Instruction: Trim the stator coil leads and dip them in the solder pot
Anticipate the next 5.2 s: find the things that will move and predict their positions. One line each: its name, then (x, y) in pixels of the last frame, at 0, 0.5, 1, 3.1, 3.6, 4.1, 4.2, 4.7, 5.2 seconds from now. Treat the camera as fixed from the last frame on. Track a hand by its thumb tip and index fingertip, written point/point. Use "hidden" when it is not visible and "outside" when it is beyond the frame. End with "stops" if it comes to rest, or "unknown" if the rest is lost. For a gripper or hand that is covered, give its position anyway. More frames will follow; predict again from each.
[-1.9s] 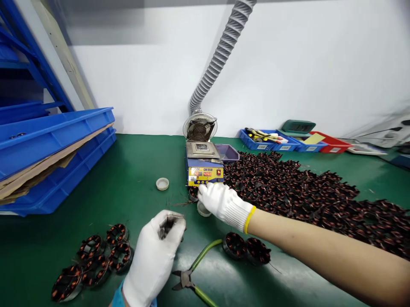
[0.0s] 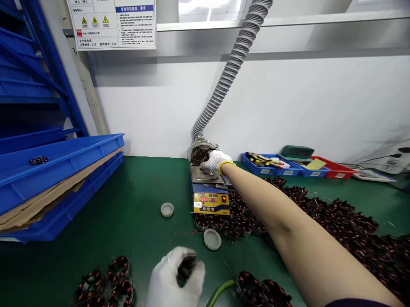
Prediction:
copper-wound stator: hidden (267, 229) (264, 270) hidden hidden hidden hidden hidden hidden
copper-wound stator: (245, 227) (245, 227) (245, 227) outside (218, 285) (207, 257) (209, 263) (214, 256) (220, 253)

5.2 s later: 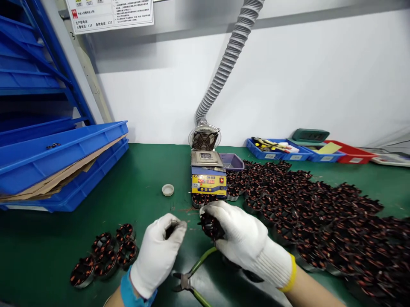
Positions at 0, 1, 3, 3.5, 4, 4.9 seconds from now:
copper-wound stator: (212, 224) (204, 217) (206, 140) (226, 177) (259, 237) (246, 247)
copper-wound stator: hidden hidden (224, 208) (224, 208) (224, 208) (217, 220)
left hand: (182, 222)/(177, 236) (183, 220)/(184, 223) (186, 228)/(188, 223) (188, 227)/(189, 224) (195, 231)/(193, 227) (188, 214)/(192, 212)
right hand: (224, 234)/(205, 210) (216, 226)/(207, 211) (202, 144)/(209, 143) unknown

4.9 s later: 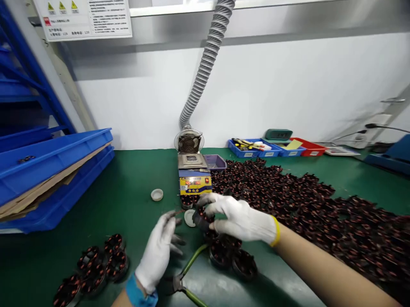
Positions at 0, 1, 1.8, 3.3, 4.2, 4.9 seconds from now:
copper-wound stator: (204, 219) (177, 240) (187, 233) (198, 208) (191, 209) (185, 201)
left hand: (176, 216)/(181, 215) (173, 219)/(179, 225) (196, 236)/(186, 218) (167, 213)/(170, 221) (165, 213)/(170, 219) (154, 209)/(160, 214)
right hand: (212, 224)/(205, 221) (192, 231)/(188, 239) (203, 225)/(207, 238) (207, 215)/(198, 206) (189, 208)/(189, 211) (188, 196)/(184, 197)

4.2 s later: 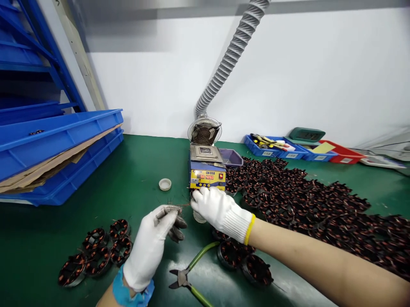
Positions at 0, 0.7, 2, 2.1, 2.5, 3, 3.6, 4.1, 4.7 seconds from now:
copper-wound stator: (204, 206) (199, 196) (214, 220) (214, 222) (216, 227) (201, 211) (204, 147) (204, 134) (215, 132)
left hand: (178, 208)/(181, 214) (167, 203)/(171, 207) (191, 232)/(194, 233) (192, 223)/(191, 225) (199, 229)/(192, 251) (173, 206)/(169, 195) (187, 222)/(184, 208) (195, 243)/(196, 220) (191, 245)/(196, 222)
right hand: (200, 203)/(199, 206) (200, 190)/(195, 191) (205, 213)/(211, 226) unknown

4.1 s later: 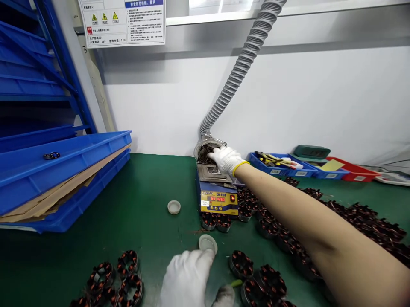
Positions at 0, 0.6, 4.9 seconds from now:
copper-wound stator: (211, 154) (223, 153) hidden
left hand: (215, 284)/(213, 252) (211, 285)/(213, 255) (213, 259)/(203, 244)
right hand: (214, 164)/(211, 158) (217, 156)/(223, 153) outside/(318, 297)

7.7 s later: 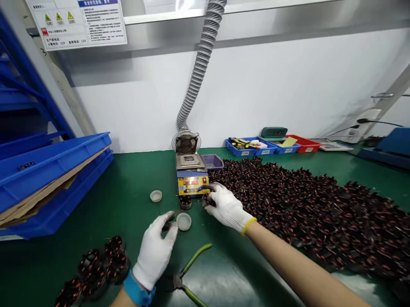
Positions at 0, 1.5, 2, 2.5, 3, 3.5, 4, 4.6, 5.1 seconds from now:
copper-wound stator: (208, 200) (192, 261) (195, 246) (181, 225) (185, 233) (191, 225) (190, 227) (195, 218) (192, 213)
right hand: (208, 209)/(210, 206) (192, 237)/(195, 247) (197, 227)/(200, 237) (187, 237)/(178, 211) (196, 245)/(179, 223) (200, 235)/(184, 216) (199, 237)/(181, 218) (199, 226)/(190, 210) (196, 217)/(182, 208)

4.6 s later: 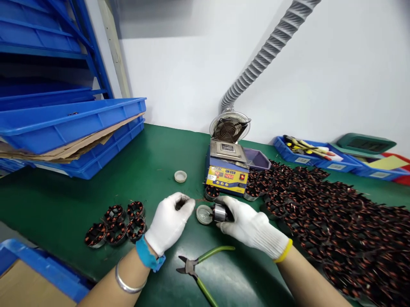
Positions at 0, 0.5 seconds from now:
right hand: (224, 222)/(217, 202) (224, 212)/(209, 197)

